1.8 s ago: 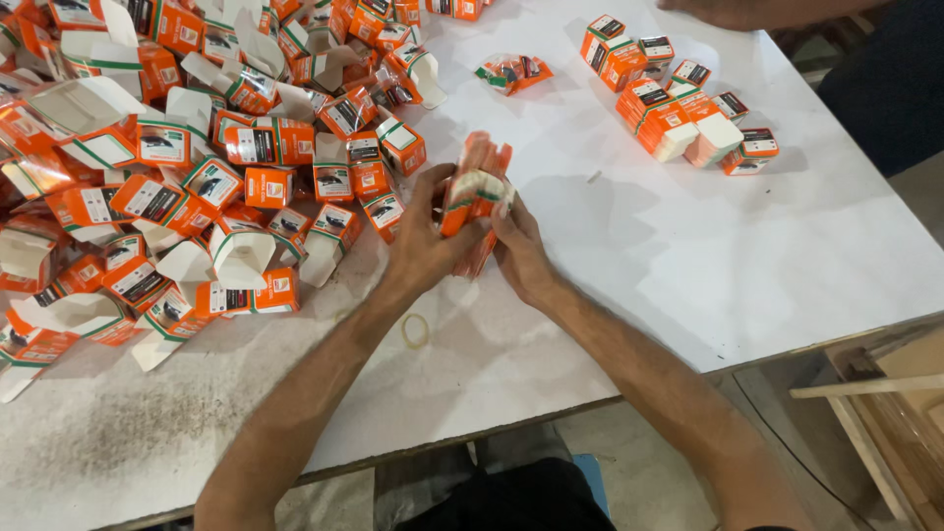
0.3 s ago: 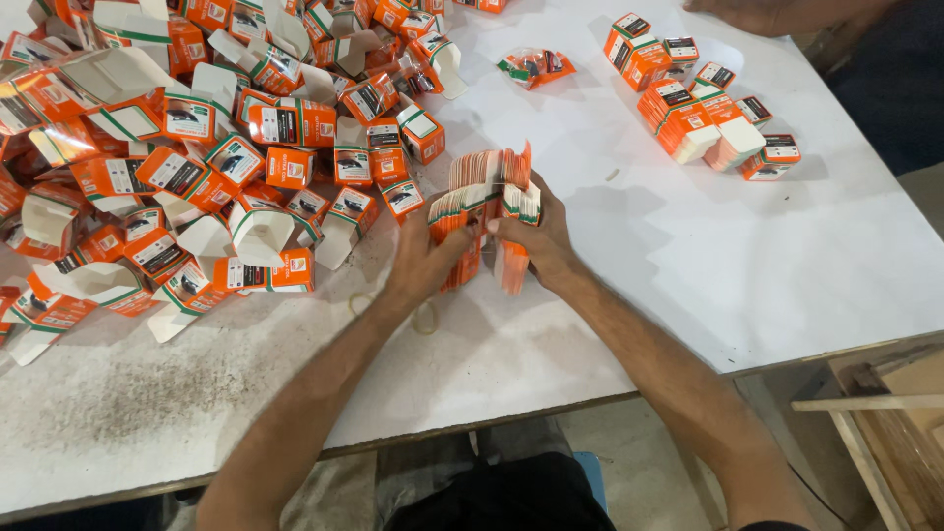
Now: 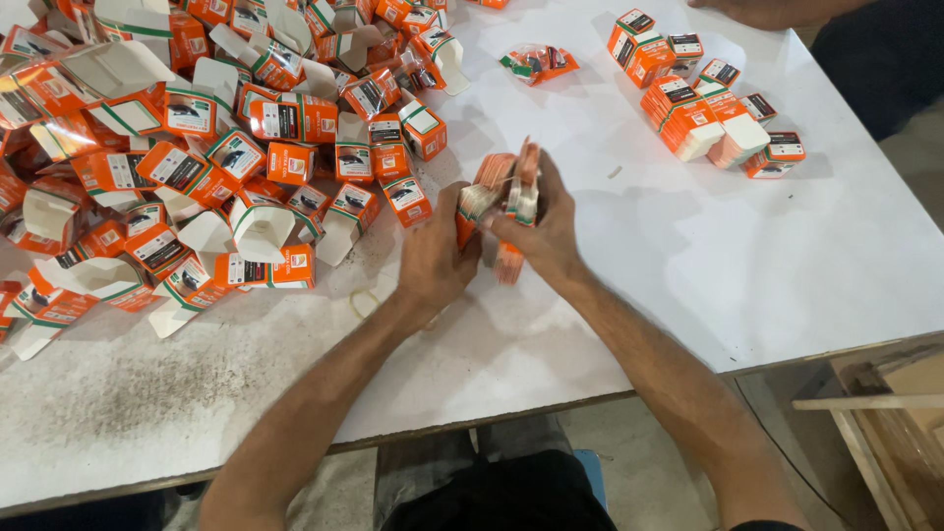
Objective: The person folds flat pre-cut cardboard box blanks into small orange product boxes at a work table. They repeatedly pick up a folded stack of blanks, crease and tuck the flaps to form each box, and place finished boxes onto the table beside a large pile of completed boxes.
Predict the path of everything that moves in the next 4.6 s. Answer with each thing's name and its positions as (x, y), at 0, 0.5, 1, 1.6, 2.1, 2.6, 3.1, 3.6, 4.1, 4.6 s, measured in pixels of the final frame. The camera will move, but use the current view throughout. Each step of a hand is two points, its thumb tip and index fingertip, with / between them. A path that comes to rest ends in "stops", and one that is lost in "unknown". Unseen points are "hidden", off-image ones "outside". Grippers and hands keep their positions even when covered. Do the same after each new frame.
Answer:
thick stack of flat orange box blanks: (478, 204) (506, 211) (366, 138) (475, 243) (510, 235) (506, 222) (489, 239) (487, 209) (484, 214) (514, 195)
thin stack of flat orange box blanks: (518, 209) (596, 170) (514, 207) (615, 191) stops
left hand: (476, 238)/(467, 188) (466, 243)/(486, 199) (373, 163)/(370, 145) (439, 250)/(466, 219) (483, 243)/(510, 240) (482, 211)/(468, 163) (479, 228)/(474, 177) (528, 243)/(477, 178) (525, 261)/(490, 196) (485, 214)/(433, 159)
right hand: (491, 216)/(521, 143) (573, 153)/(568, 148) (492, 242)/(516, 149) (536, 163)/(616, 96) (548, 190)/(480, 211) (507, 262)/(472, 211) (483, 294)/(445, 226) (473, 240)/(495, 179) (464, 267)/(491, 177) (492, 237)/(485, 195)

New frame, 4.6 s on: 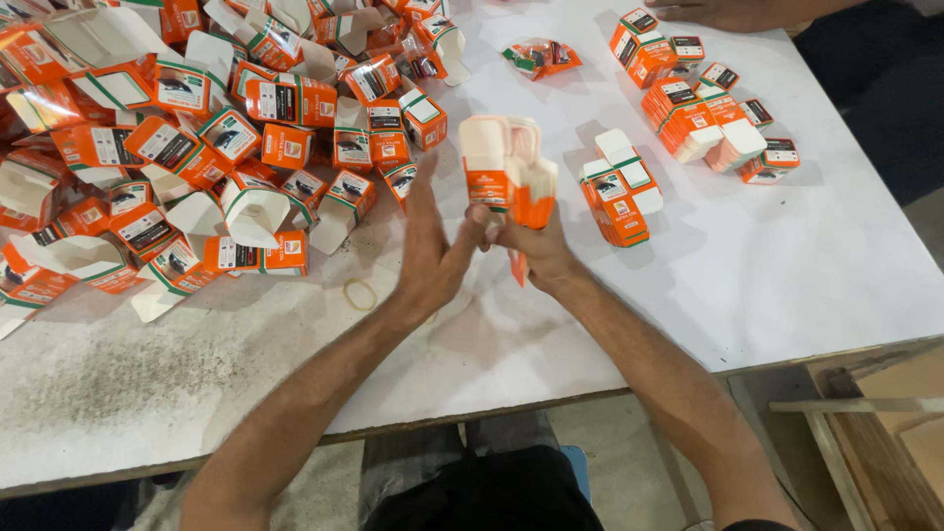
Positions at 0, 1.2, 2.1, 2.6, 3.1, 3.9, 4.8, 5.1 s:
thick stack of flat orange box blanks: (512, 189) (518, 201) (538, 185) (503, 208) (528, 181) (520, 182) (503, 204) (515, 183)
small orange cardboard box: (485, 170) (466, 220) (485, 206) (317, 35) (307, 49) stops
left hand: (483, 208)/(431, 149) (445, 186)/(458, 185) (473, 197)/(455, 205) (466, 207)/(457, 184) (467, 213)/(442, 174) (450, 193)/(452, 190) (460, 212)/(460, 204) (452, 216)/(451, 170)
right hand: (488, 230)/(482, 188) (469, 263)/(488, 188) (487, 240)/(502, 185) (494, 255)/(462, 212) (494, 240)/(487, 188) (501, 238)/(480, 200) (497, 254)/(464, 212) (506, 235)/(471, 210)

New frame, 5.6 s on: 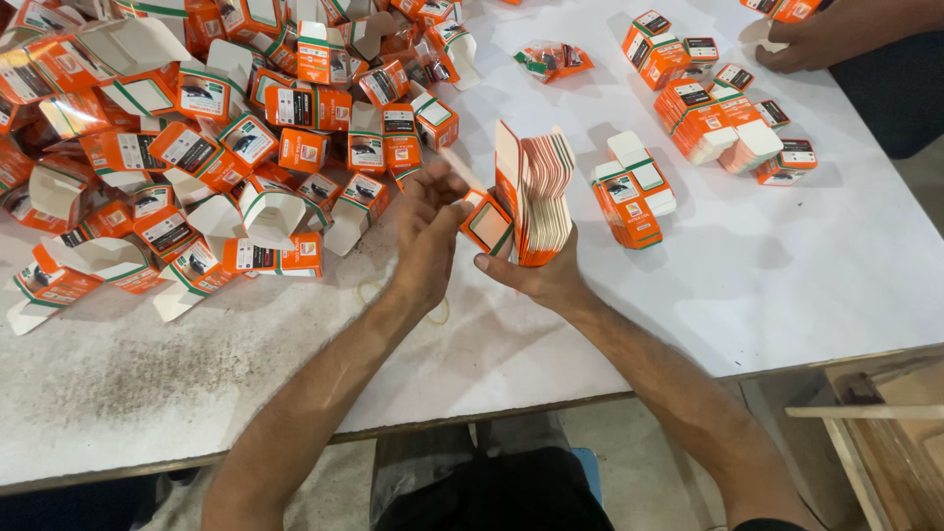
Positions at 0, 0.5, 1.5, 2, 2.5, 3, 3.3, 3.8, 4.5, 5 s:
thick stack of flat orange box blanks: (535, 196) (532, 185) (513, 208) (543, 178) (545, 181) (551, 181) (530, 185) (542, 176) (522, 204) (534, 189)
small orange cardboard box: (485, 224) (498, 240) (351, 62) stops
small orange cardboard box: hidden hidden hidden hidden hidden hidden hidden (519, 224) (479, 229) (495, 237)
left hand: (460, 204)/(446, 176) (464, 199)/(461, 195) (481, 207)/(472, 206) (474, 196)/(484, 202) (470, 202)/(484, 188) (480, 206)/(479, 197) (423, 171)/(396, 121) (477, 206)/(470, 198) (468, 207)/(445, 162) (467, 212)/(470, 194)
right hand: (482, 260)/(503, 191) (512, 238)/(491, 199) (512, 249)/(478, 207) (507, 233)/(508, 184) (519, 227)/(504, 190) (495, 233)/(500, 195) (508, 231)/(493, 187) (540, 211)/(493, 195) (477, 264)/(499, 191) (496, 254)/(499, 192)

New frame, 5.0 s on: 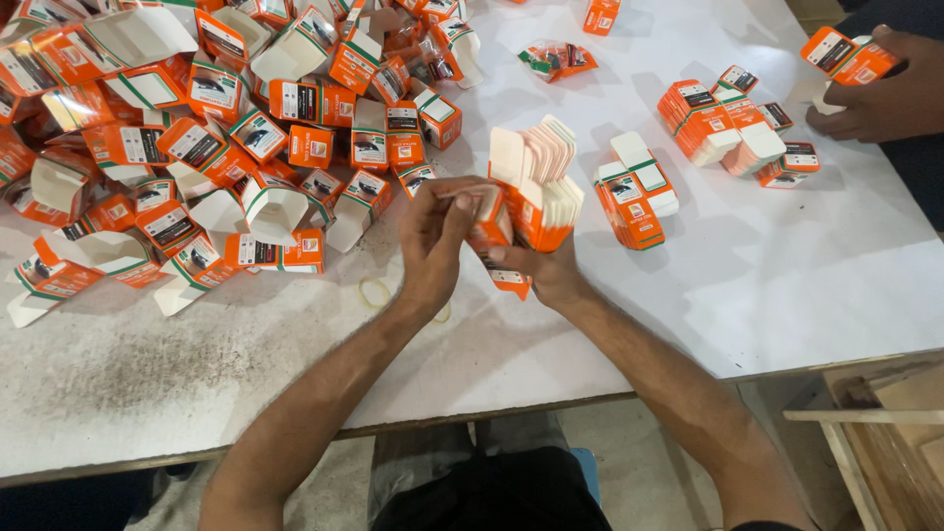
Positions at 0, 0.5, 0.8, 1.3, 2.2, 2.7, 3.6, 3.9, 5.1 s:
thick stack of flat orange box blanks: (537, 189) (548, 181) (540, 188) (528, 186) (515, 210) (546, 184) (536, 189) (523, 204) (542, 183)
small orange cardboard box: (497, 236) (513, 236) (409, 114) (356, 105) stops
small orange cardboard box: hidden hidden hidden (514, 234) (483, 229) (509, 240) hidden hidden hidden
left hand: (469, 210)/(473, 192) (482, 221)/(489, 205) (409, 156)/(387, 145) (479, 208)/(473, 204) (471, 206)/(450, 157) (478, 212)/(486, 202) (413, 178)/(392, 122) (494, 224)/(492, 201) (482, 215)/(488, 205)
right hand: (498, 253)/(502, 191) (514, 229)/(509, 189) (501, 229)/(505, 177) (519, 227)/(482, 200) (473, 262)/(495, 181) (511, 243)/(504, 190) (504, 225)/(500, 182) (504, 245)/(482, 212) (506, 243)/(498, 196)

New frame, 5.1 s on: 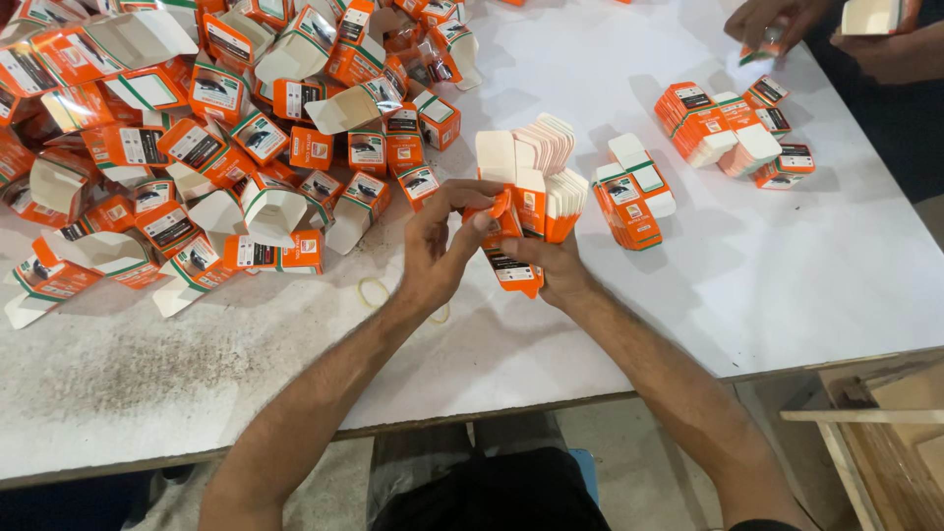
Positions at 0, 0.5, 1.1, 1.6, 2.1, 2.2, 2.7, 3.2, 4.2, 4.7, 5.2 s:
thick stack of flat orange box blanks: (540, 184) (536, 184) (539, 186) (523, 201) (530, 189) (538, 184) (534, 200) (548, 185) (519, 206) (541, 188) (505, 212)
small orange cardboard box: hidden hidden hidden hidden (504, 248) (497, 241) (485, 225) (505, 239) hidden hidden hidden
small orange cardboard box: hidden hidden hidden hidden hidden hidden hidden hidden hidden (506, 232) (478, 230)
left hand: (480, 216)/(487, 206) (472, 205)/(473, 204) (497, 224)/(478, 225) (493, 211)/(487, 165) (483, 219)/(480, 180) (478, 216)/(457, 170) (464, 211)/(455, 172) (470, 205)/(481, 200) (483, 224)/(480, 212) (486, 213)/(478, 181) (475, 212)/(458, 175)
right hand: (504, 244)/(497, 197) (503, 238)/(497, 193) (499, 231)/(500, 194) (509, 249)/(489, 196) (508, 234)/(495, 190) (503, 239)/(500, 183) (484, 257)/(496, 198) (514, 225)/(502, 189) (501, 244)/(480, 202) (501, 240)/(502, 193) (478, 265)/(510, 178)

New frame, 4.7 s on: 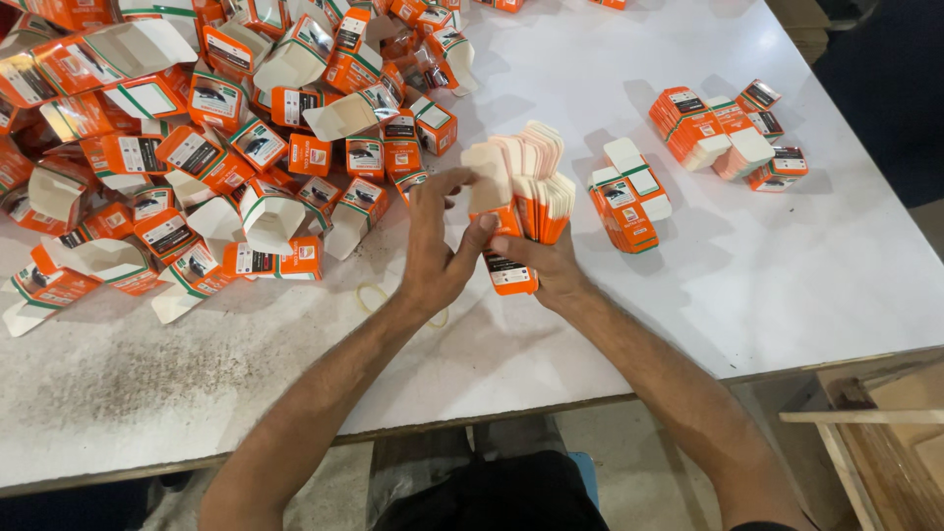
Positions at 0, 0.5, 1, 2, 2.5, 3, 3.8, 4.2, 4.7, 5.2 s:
thick stack of flat orange box blanks: (537, 192) (501, 216) (528, 187) (521, 198) (530, 187) (537, 188) (530, 190) (536, 191) (523, 190) (539, 185)
small orange cardboard box: (503, 236) (475, 234) (502, 244) (345, 90) (292, 57) (292, 57) (292, 57) (292, 57) hidden hidden
small orange cardboard box: hidden hidden hidden hidden (513, 234) (495, 239) (497, 241) (429, 162) (300, 75) (300, 75)
left hand: (483, 218)/(474, 186) (471, 217)/(454, 180) (472, 213)/(478, 212) (352, 150)/(296, 91) (474, 220)/(464, 217) (474, 212)/(470, 212) (457, 205)/(466, 203) (408, 158)/(401, 166) (472, 213)/(463, 213) (464, 205)/(466, 201)
right hand: (497, 244)/(499, 197) (475, 269)/(506, 183) (498, 241)/(496, 196) (515, 226)/(482, 190) (523, 230)/(483, 202) (498, 239)/(500, 197) (507, 236)/(495, 202) (489, 238)/(509, 178) (508, 230)/(481, 207) (494, 233)/(500, 191)

